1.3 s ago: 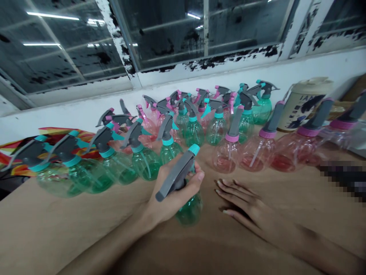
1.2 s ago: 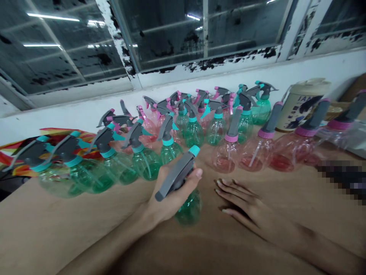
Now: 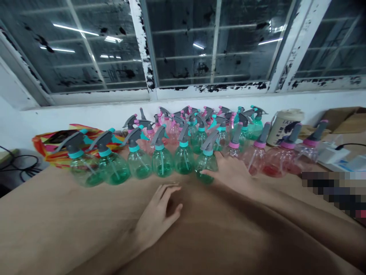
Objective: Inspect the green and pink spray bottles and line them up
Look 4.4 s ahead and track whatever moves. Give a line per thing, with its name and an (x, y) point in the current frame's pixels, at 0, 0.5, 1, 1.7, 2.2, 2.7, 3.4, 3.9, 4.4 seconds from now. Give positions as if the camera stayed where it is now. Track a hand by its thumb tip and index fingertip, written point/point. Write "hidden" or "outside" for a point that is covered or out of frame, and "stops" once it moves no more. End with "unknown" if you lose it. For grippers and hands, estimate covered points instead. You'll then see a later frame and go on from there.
green spray bottle with teal collar: (207, 160) (207, 152) (206, 148) stops
pink spray bottle with grey head: (232, 150) (232, 150) (232, 150) (235, 167) (220, 194) (205, 178) (208, 171) stops
left hand: (178, 204)/(181, 190) (180, 214)/(184, 197) (184, 212)/(189, 198) (225, 187)/(216, 166) (227, 181)/(226, 164) (208, 164)/(208, 160) (213, 163)/(219, 156) stops
right hand: (203, 169)/(214, 156) (203, 158)/(212, 145) (241, 161)/(246, 152) (230, 175)/(239, 162) (204, 234)/(212, 185) (232, 207)/(222, 185) (235, 205)/(225, 185) (236, 207)/(226, 186) unknown

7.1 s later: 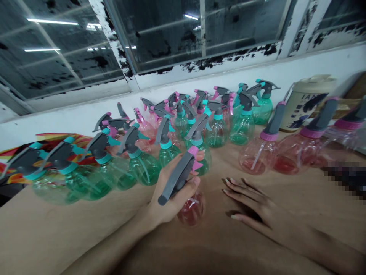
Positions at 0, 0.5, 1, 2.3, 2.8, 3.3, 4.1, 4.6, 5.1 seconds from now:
pink spray bottle with grey head: hidden (187, 194) (187, 196) (186, 195) (186, 202) (189, 209) (237, 165) (228, 148) (228, 149)

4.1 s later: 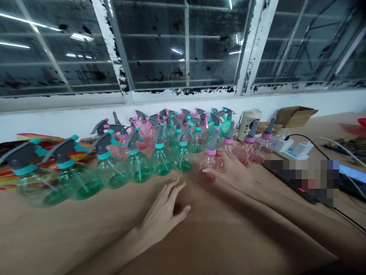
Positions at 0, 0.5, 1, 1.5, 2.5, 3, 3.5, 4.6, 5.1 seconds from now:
pink spray bottle with grey head: (210, 159) (205, 149) stops
pink spray bottle with grey head: (227, 147) (227, 147) (226, 146) (232, 157) (175, 188) (180, 186) (178, 185) stops
left hand: (187, 207)/(186, 185) (186, 211)/(186, 194) (185, 209)/(186, 193) (192, 207)/(194, 198) (178, 180)/(184, 162) (188, 179)/(189, 175) (185, 182)/(189, 177) (187, 175)/(189, 177) (186, 176)/(189, 172)
right hand: (206, 170)/(214, 157) (202, 156)/(211, 145) (225, 146)/(231, 140) (231, 159)/(236, 152) (199, 205)/(195, 189) (206, 196)/(201, 188) (207, 197)/(202, 188) (208, 201)/(201, 184) (209, 200)/(201, 183)

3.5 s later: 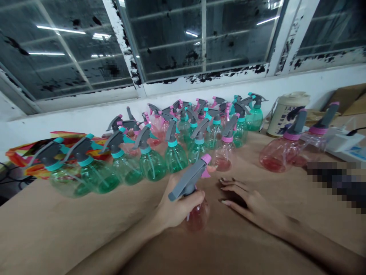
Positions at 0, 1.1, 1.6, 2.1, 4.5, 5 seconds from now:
left hand: (202, 191)/(207, 185) (204, 182)/(207, 185) (203, 183)/(206, 178) (205, 185)/(205, 177) (201, 186)/(199, 188) (204, 183)/(208, 169)

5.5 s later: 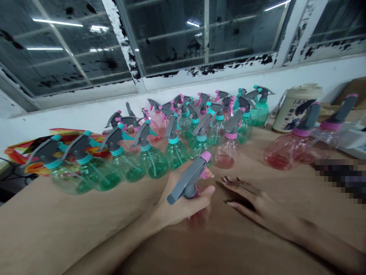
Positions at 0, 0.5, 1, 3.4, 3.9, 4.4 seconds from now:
pink spray bottle with grey head: (195, 198) (196, 197) (243, 192) (257, 143) stops
left hand: (210, 187)/(208, 178) (211, 185)/(211, 165) (273, 184)/(264, 158) (243, 205)/(242, 187) (243, 205)/(242, 187) (243, 196)/(247, 189)
right hand: (233, 204)/(223, 182) (231, 213)/(222, 185) (237, 217)/(238, 182) unknown

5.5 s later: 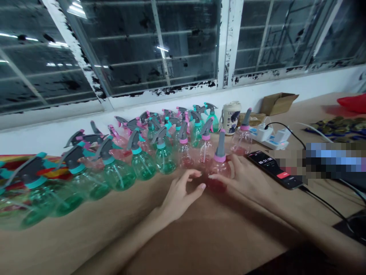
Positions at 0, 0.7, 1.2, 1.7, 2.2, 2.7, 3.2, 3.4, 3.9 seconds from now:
darker pink spray bottle with grey head: (218, 168) (143, 204) (145, 191) (144, 193) (143, 192) stops
left hand: (202, 185)/(201, 176) (146, 185)/(149, 165) (149, 178)/(155, 169) (149, 182)/(151, 180) (148, 183)/(154, 175) (149, 181)/(154, 172) (151, 174)/(153, 173) (151, 175)/(153, 176) (151, 176)/(154, 171)
right hand: (214, 175)/(224, 163) (154, 222)/(159, 193) (173, 205)/(169, 188) (173, 201)/(167, 188) stops

